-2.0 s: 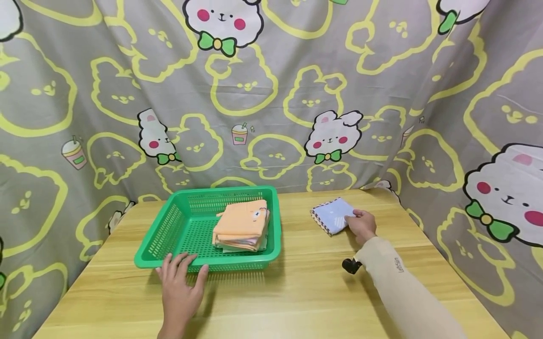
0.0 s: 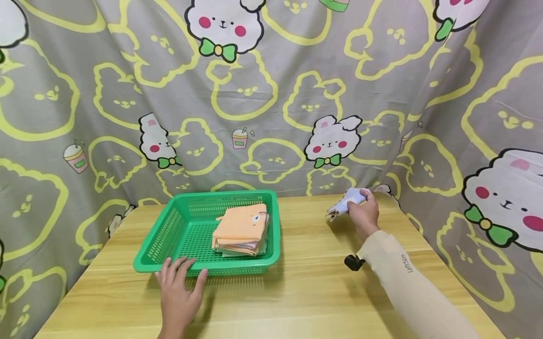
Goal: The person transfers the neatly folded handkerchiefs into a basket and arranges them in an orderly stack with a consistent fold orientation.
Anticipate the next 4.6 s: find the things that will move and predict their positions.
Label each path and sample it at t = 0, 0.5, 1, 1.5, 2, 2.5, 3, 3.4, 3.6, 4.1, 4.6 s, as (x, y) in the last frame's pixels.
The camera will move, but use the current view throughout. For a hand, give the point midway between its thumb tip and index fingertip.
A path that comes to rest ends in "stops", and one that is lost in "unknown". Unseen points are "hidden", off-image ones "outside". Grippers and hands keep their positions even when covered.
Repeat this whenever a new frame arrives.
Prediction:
folded light blue handkerchief with striped trim: (347, 202) (343, 197) (337, 193) (329, 191) (323, 189) (318, 189) (313, 188) (308, 186) (305, 185) (299, 185) (294, 185)
right hand: (358, 198) (354, 193) (345, 189) (339, 185) (332, 184) (327, 183) (322, 180) (317, 179) (314, 179) (307, 178) (301, 178)

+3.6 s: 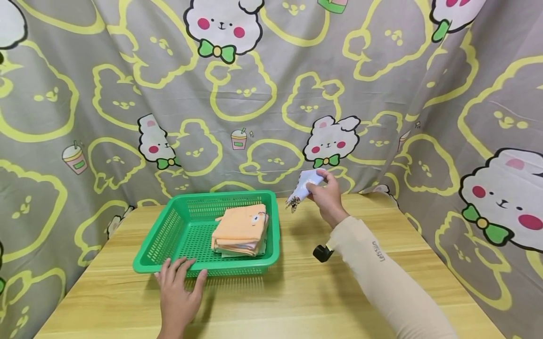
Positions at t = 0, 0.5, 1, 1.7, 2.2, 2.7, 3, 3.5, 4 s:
folded light blue handkerchief with striped trim: (304, 186) (298, 185) (293, 185) (286, 186) (278, 187) (270, 187) (263, 189) (250, 196) (235, 198)
right hand: (312, 179) (306, 178) (300, 178) (292, 179) (285, 179) (277, 179) (271, 181) (258, 186) (246, 188)

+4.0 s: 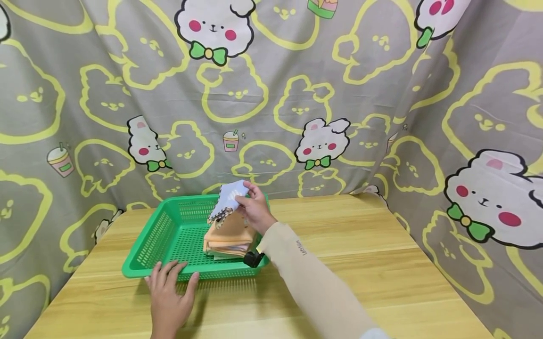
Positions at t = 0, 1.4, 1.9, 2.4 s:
folded light blue handkerchief with striped trim: (227, 200) (228, 219) (232, 219) hidden
right hand: (238, 190) (243, 213) (248, 216) unknown

